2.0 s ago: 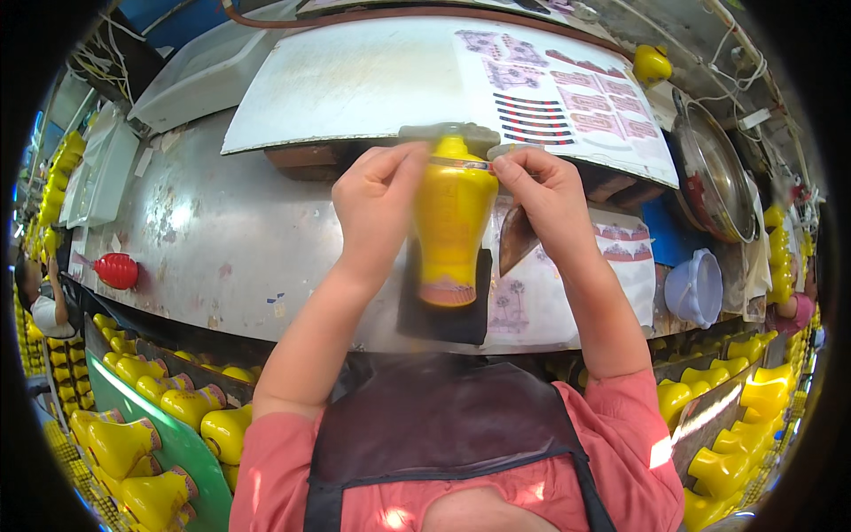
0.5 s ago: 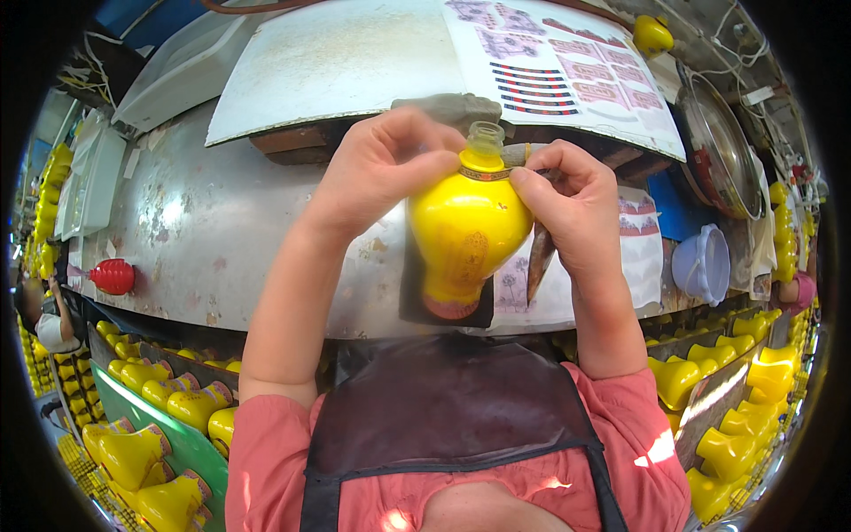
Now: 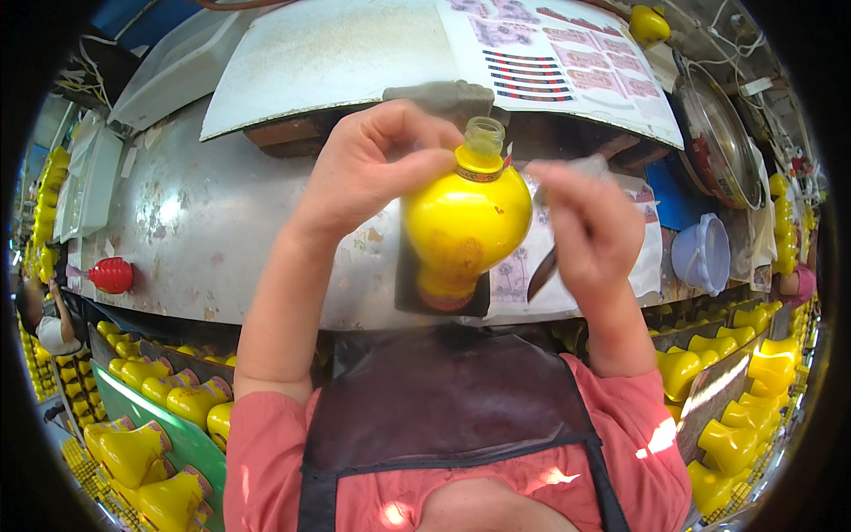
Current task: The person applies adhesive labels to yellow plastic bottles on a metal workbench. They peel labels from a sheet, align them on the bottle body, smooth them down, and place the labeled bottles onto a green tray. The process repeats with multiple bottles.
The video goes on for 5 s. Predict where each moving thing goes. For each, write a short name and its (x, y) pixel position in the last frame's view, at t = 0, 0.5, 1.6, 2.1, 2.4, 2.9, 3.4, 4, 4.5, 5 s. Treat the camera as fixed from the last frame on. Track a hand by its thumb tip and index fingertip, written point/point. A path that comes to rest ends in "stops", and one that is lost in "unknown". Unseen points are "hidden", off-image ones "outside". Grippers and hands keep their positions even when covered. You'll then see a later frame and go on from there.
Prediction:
narrow dark neck label: (481, 176) (480, 179) (485, 176) (480, 165) (480, 159) (473, 152) (479, 159) (479, 168) (473, 176) (475, 183)
brown pointed scraper: (543, 273) (565, 285) (553, 255) (549, 241) (550, 228) (545, 219) (549, 233) (548, 235) (538, 279) (524, 298)
left hand: (444, 158)/(441, 153) (445, 162)/(443, 154) (465, 171)/(462, 136) (458, 158)/(467, 124) (459, 148)/(465, 117) (449, 146)/(452, 114) (454, 151)/(456, 118) (457, 161)/(460, 124) (455, 167)/(460, 130) (448, 169)/(463, 129)
right hand: (542, 201)/(526, 160) (554, 198)/(555, 166) (499, 177)/(493, 156) (497, 158)/(487, 149) (497, 153)/(482, 146) (490, 148)/(494, 148) (495, 149)/(501, 147) (496, 148)/(483, 141) (525, 195)/(501, 175) (512, 230)/(514, 204)

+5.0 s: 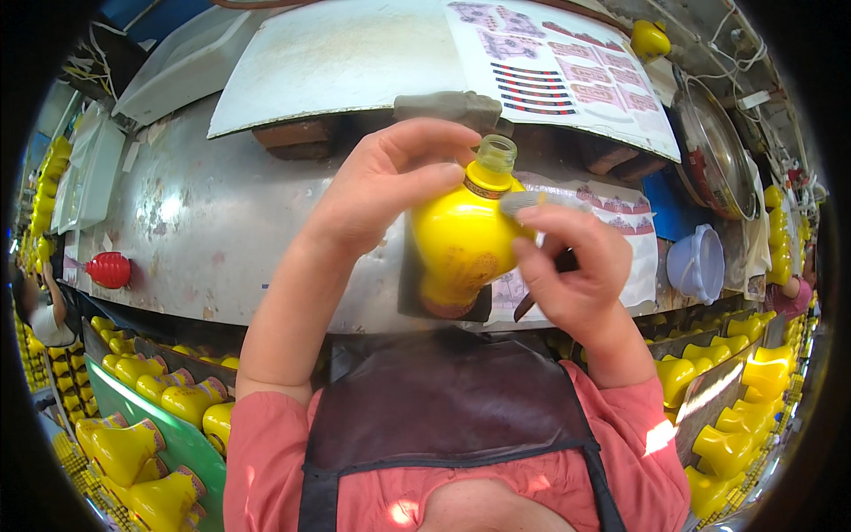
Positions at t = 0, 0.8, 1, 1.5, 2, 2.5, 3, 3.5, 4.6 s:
yellow bottle with decals: (469, 233) (472, 230) (474, 227) (473, 237) (478, 242) (466, 238) (462, 219) (450, 216) (450, 214)
narrow dark neck label: (484, 190) (492, 191) (490, 188) (485, 197) (486, 199) (487, 201) (463, 193) (452, 187) (457, 178)
brown pointed scraper: (529, 301) (532, 305) (531, 304) (521, 316) (510, 328) (527, 299) (533, 238) (519, 241) (503, 270)
left hand: (458, 176)/(473, 137) (465, 156)/(471, 125) (429, 150)/(441, 143) (449, 209)/(455, 176) (494, 185)/(476, 144) (465, 192)/(458, 168) (439, 185)/(452, 141) (430, 184)/(436, 135) (431, 176)/(450, 129)
right hand: (518, 236)/(522, 210) (499, 248)/(527, 168) (499, 248)/(526, 169) (491, 254)/(521, 179) (485, 262)/(514, 178) (496, 221)/(493, 170) (489, 170)/(483, 152) (477, 166)/(475, 153) (478, 179)/(484, 175)

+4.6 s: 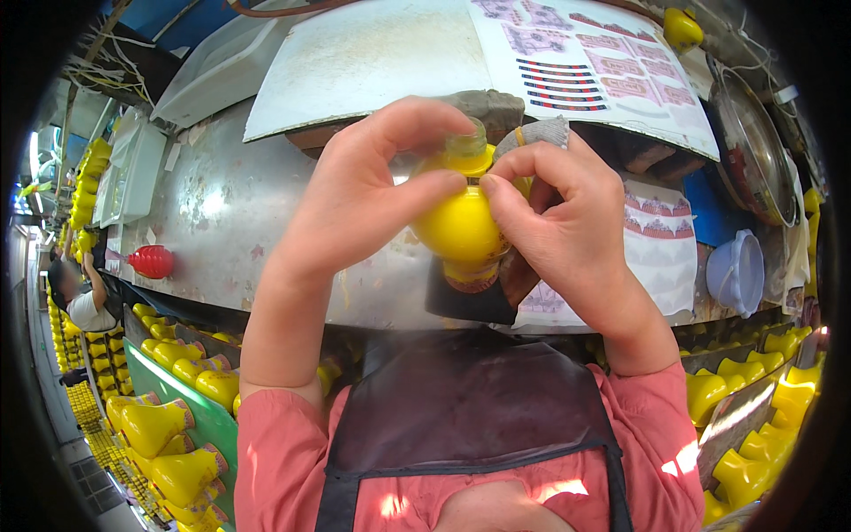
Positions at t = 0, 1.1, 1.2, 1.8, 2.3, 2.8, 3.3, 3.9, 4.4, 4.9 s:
yellow bottle with decals: (465, 217) (467, 210) (467, 209) (470, 209) (477, 208) (472, 207) (473, 208) (467, 219) (472, 233) (464, 246)
narrow dark neck label: (472, 181) (468, 168) (468, 168) (471, 166) (478, 156) (472, 158) (473, 162) (467, 179) (477, 193) (474, 215)
brown pointed scraper: (519, 275) (551, 233) (551, 233) (551, 233) (553, 231) (547, 235) (553, 233) (544, 272) (540, 297) (523, 322)
left hand: (446, 179)/(463, 131) (453, 178)/(451, 124) (455, 178)/(449, 125) (458, 172)/(451, 126) (459, 159)/(458, 122) (451, 159)/(464, 114) (450, 157)/(467, 117) (465, 150)/(462, 133) (476, 177)/(472, 154) (468, 181)/(460, 163)
right hand: (494, 181)/(500, 177) (489, 157)/(485, 146) (489, 157)/(485, 146) (486, 159)/(486, 148) (489, 148)/(490, 141) (490, 141)/(499, 128) (497, 142)/(498, 129) (516, 177)/(506, 153) (518, 201)/(509, 182) (504, 233)/(490, 214)

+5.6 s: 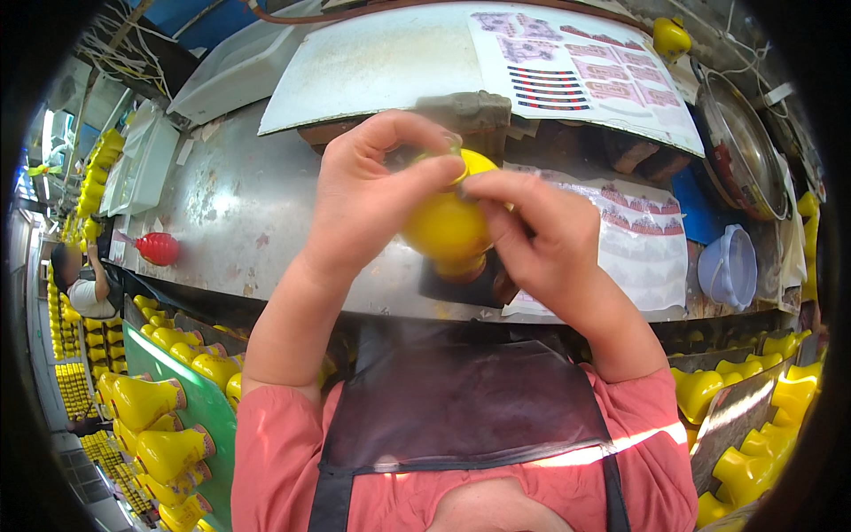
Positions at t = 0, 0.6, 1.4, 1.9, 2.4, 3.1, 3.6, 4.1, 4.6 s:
yellow bottle with decals: (449, 217) (436, 215) (452, 222) (478, 254) (191, 492) (209, 513) (211, 521) (207, 515) outside
narrow dark neck label: (456, 190) hidden hidden hidden hidden (189, 522) (187, 523) (186, 523) hidden
brown pointed scraper: (505, 286) (489, 294) (508, 302) (556, 234) (482, 173) (474, 134) (467, 138) (473, 142) (525, 233)
left hand: (453, 168)/(444, 152) (432, 152)/(429, 144) (460, 147)/(436, 148) (464, 233)/(439, 221) (169, 483)/(175, 489) (178, 528)/outside outside (178, 524)/(179, 531) (121, 423)/(104, 427)
right hand: (487, 209)/(475, 187) (467, 208)/(450, 193) (489, 209)/(478, 190) (485, 189)/(445, 152) (384, 87)/(371, 129) (398, 85)/(388, 114) (391, 93)/(384, 122) (412, 89)/(401, 121) (438, 156)/(434, 201)

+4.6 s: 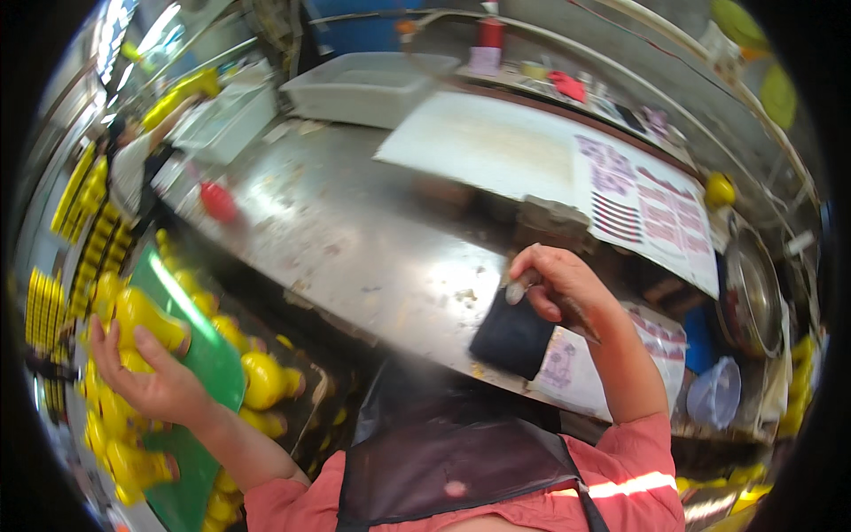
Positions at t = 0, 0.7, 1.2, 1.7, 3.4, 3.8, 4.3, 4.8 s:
brown pointed scraper: (577, 321) (648, 436) (682, 525) hidden (632, 346) (745, 329) (738, 335) (728, 343)
left hand: (130, 326)/(109, 317) (492, 190)/(504, 181) (581, 266)/(591, 264) (584, 314)/(594, 310) (524, 301)/(500, 243) (522, 303)/(506, 242) (517, 305)/(503, 244) (524, 300)/(516, 250)
right hand: (536, 244)/(518, 276) (682, 375)/(685, 368) unknown

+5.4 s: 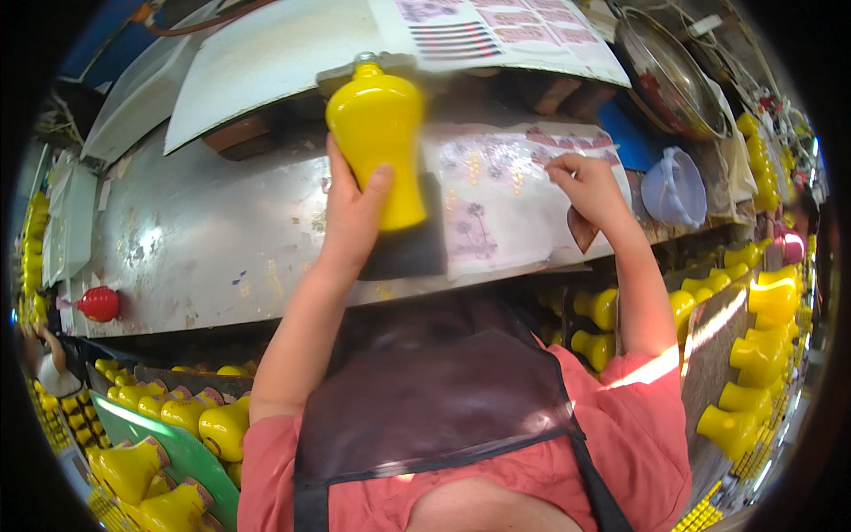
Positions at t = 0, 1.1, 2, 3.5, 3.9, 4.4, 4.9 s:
brown pointed scraper: (582, 229) (592, 186) (596, 296) (548, 265) (529, 289) (530, 291) (501, 263)
curved red patterned label: (574, 158) (574, 158) (581, 210) (426, 210) (462, 213) (402, 233) (412, 214)
white label backing strip: hidden hidden hidden (380, 227) (391, 222) (312, 245) hidden
left hand: (387, 167)/(346, 124) (381, 191)/(333, 136) (374, 179)/(322, 132) (369, 259)/(370, 222) (330, 242)/(339, 202) (333, 242)/(344, 245) (346, 199)/(326, 168)
right hand: (557, 170)/(555, 167) (589, 132)/(586, 127) (611, 245)/(613, 247) (509, 168)/(509, 180) (516, 196)/(514, 204) (502, 198)/(501, 209) (474, 196)/(473, 204)

